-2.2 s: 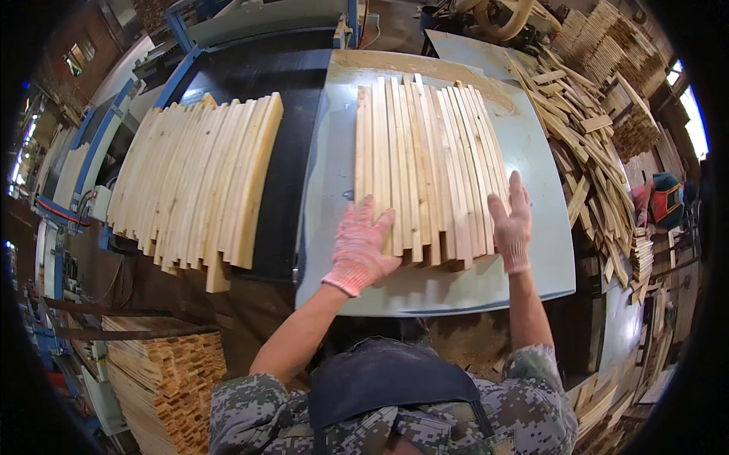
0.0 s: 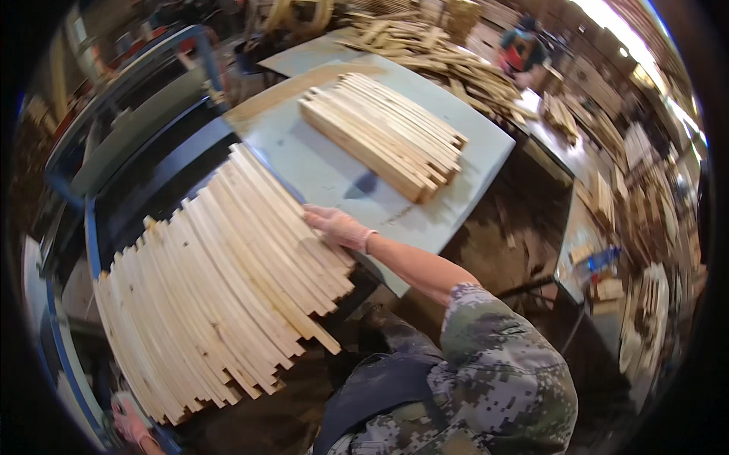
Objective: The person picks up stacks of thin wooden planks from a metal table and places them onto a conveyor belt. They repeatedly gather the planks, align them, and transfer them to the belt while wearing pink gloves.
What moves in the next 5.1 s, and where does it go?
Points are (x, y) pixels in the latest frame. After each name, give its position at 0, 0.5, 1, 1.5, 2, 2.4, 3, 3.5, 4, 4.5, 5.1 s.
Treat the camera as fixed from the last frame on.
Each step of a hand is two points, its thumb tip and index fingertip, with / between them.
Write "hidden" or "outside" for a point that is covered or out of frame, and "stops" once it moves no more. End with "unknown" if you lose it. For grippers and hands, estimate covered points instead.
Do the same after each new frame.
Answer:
wide batch of wooden planks: (216, 290) (177, 166) (177, 166) (177, 166) (177, 166) (177, 166) hidden hidden hidden hidden hidden
wooden plank with chipped end: hidden hidden hidden (436, 111) (449, 107) (432, 111) (466, 127) (448, 150) (413, 186) (361, 261) (371, 252)
left hand: (123, 395)/(111, 400) (231, 314)/(225, 299) (373, 226)/(366, 218) (365, 235)/(357, 232) (365, 238)/(355, 234) (369, 236)/(361, 230) (476, 128)/(446, 133) (452, 147)/(423, 154) (437, 196)/(418, 197) (392, 259)/(370, 261) (400, 250)/(379, 253)
right hand: (317, 216)/(315, 207) (427, 217)/(418, 196) (470, 161)/(472, 140) (463, 146)/(458, 130) (475, 147)/(475, 129) (461, 131)/(455, 131) (517, 179)/(505, 163) (503, 186)/(490, 195) (476, 254)/(477, 269) (460, 306)/(441, 291) (457, 296)/(442, 282)

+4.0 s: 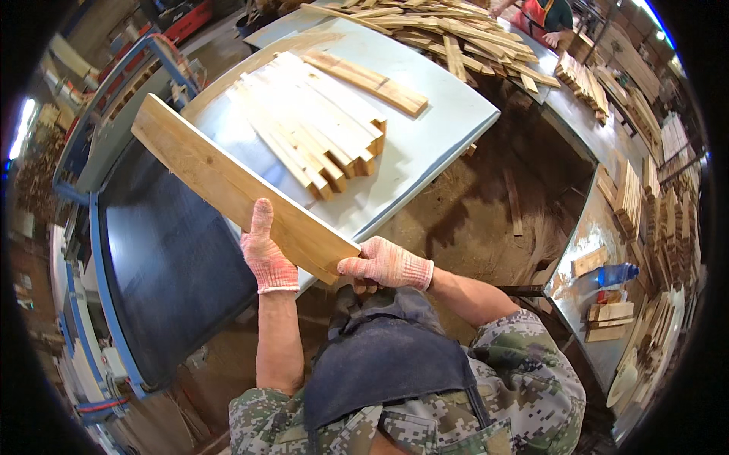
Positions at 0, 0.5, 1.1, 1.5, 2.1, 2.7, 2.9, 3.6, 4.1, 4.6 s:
wooden plank with chipped end: (237, 191) (208, 264) (213, 257) (203, 183) (430, 333) (410, 322) (398, 315) (394, 314) (397, 291) (409, 300)
left hand: (262, 201)/(264, 197) (228, 265)/(230, 261) (231, 259)/(236, 254) (284, 277)/(275, 267) (402, 313)/(424, 297) (404, 329)/(405, 320) (380, 314)/(386, 309) (375, 318)/(385, 299) (395, 337)/(396, 320) (398, 308)/(402, 300)
right hand: (338, 268)/(353, 284) (329, 323)/(320, 297) (320, 312)/(314, 289) (353, 313)/(346, 298) (450, 380)/(448, 368) (445, 356)/(447, 330) (438, 339)/(441, 313) (440, 348)/(440, 335) (434, 335)/(438, 324) (444, 327)/(446, 320)

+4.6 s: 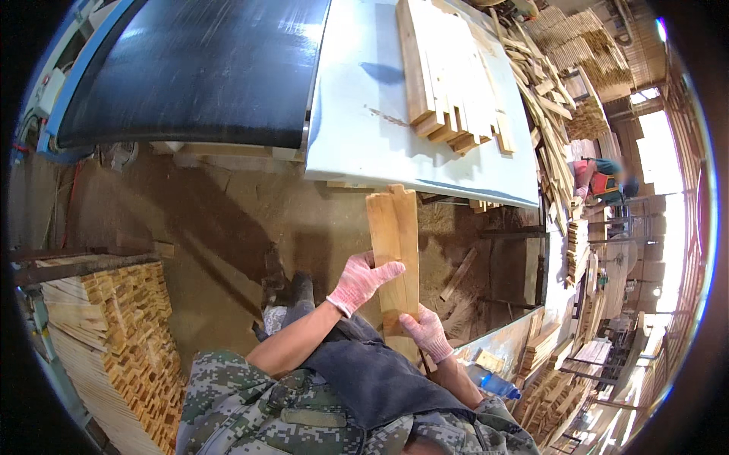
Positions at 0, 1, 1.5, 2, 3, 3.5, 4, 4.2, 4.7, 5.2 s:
bundle of thin wooden planks: (448, 74) (448, 74) (448, 74) (448, 74) (438, 63) (243, 30) (129, 41) (119, 47) outside hidden
wooden plank with chipped end: (398, 267) (414, 258) (458, 58) (378, 32) hidden hidden hidden hidden hidden hidden
flat brownish wooden plank: (497, 102) (497, 102) (497, 102) (482, 78) hidden hidden hidden hidden hidden hidden
left hand: (401, 266)/(398, 262) (323, 262)/(342, 223) (440, 113)/(436, 108) (380, 44)/(377, 48) (403, 77)/(381, 60) (200, 65)/(182, 40) (92, 84)/(84, 80) (85, 82)/(77, 80) (139, 27)/(143, 25) (382, 250)/(377, 251)
right hand: (401, 314)/(400, 309) (434, 268)/(460, 254) (504, 103)/(530, 92) (483, 119)/(498, 110) (463, 79)/(460, 87) (282, 54)/(299, 54) (122, 57)/(149, 53) (113, 65)/(133, 62) (192, 209)/(205, 207) (392, 331)/(382, 334)

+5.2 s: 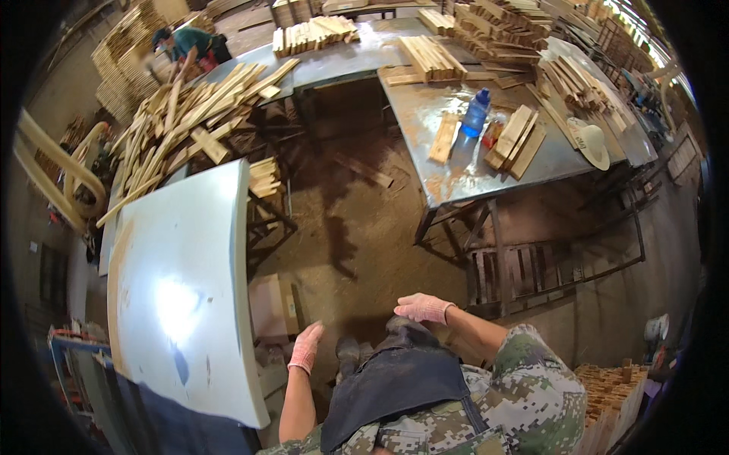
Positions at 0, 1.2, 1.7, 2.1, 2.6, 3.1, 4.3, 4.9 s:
bundle of uneven wooden planks: (316, 35) (316, 35) (316, 35) (316, 35) (322, 35) (322, 41) (324, 41) (330, 64)
yellowish knotty wooden plank: hidden (333, 24) (333, 24) (333, 24) (331, 22) (331, 25) (331, 23) (338, 43)
left hand: (318, 331)/(323, 328) (315, 94)/(320, 100) (322, 63)/(317, 71) (310, 55)/(299, 61) (308, 54)/(294, 61) (300, 59)/(289, 61) (313, 55)/(301, 55) (317, 86)/(304, 84)
right hand: (396, 311)/(402, 316) (361, 104)/(364, 111) (365, 48)/(375, 51) (361, 36)/(369, 39) (350, 31)/(352, 31) (344, 35)/(352, 37) (345, 30)/(349, 34) (358, 59)/(370, 60)

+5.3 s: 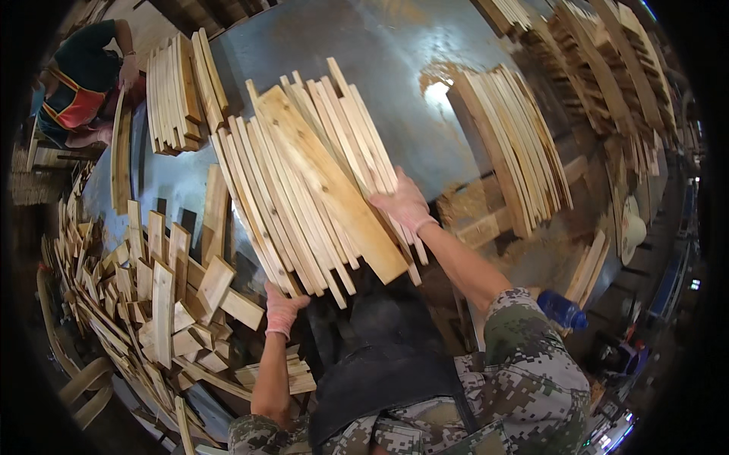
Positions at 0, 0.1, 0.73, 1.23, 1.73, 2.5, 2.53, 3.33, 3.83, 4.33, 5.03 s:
bundle of uneven wooden planks: (313, 188) (314, 188) (321, 192) (321, 192) (321, 192) (321, 192) (321, 192) (321, 192) (316, 191) (362, 187) (358, 189)
yellowish knotty wooden plank: (329, 182) (332, 185) (357, 184) (442, 114) (494, 126) (533, 152) (533, 152) hidden hidden hidden hidden
single thin wooden plank: hidden hidden hidden hidden (295, 162) (370, 87) (431, 97) hidden hidden hidden hidden
left hand: (308, 297)/(276, 277) (307, 295)/(272, 274) (318, 222)/(294, 206) (298, 86)/(279, 91) (265, 60)/(260, 69) outside (216, 22)/(227, 12) (254, 237)/(243, 225) (250, 219)/(259, 223) (310, 224)/(308, 219) (312, 247)/(307, 231)
right hand: (375, 197)/(403, 167) (371, 198)/(398, 165) (370, 224)/(366, 214) (461, 195)/(470, 176) (503, 200)/(522, 177) (446, 178)/(450, 163) (458, 180)/(462, 166) (463, 183)/(473, 156) (379, 146)/(384, 132) (422, 139)/(418, 132) (433, 152)/(428, 155)

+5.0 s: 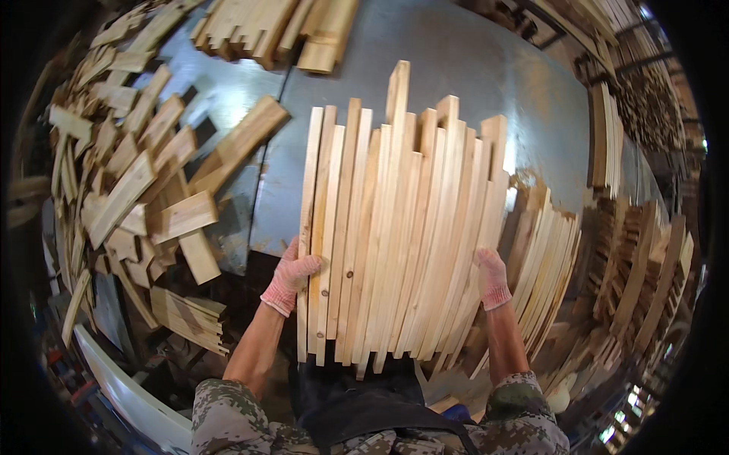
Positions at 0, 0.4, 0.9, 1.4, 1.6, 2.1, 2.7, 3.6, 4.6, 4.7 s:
bundle of uneven wooden planks: (396, 233) (275, 273) (182, 451) (192, 442) (178, 433) (169, 453) outside stops
left hand: (319, 260)/(320, 234) (225, 358)/(212, 313) outside/(182, 446) outside/(185, 453) outside/(173, 449) outside outside outside outside outside
right hand: (480, 251)/(473, 248) (434, 245)/(409, 233) (165, 452)/(168, 439) (154, 411)/(153, 406) (142, 401)/(140, 396) (145, 433)/(144, 429) outside/(163, 454) outside stops

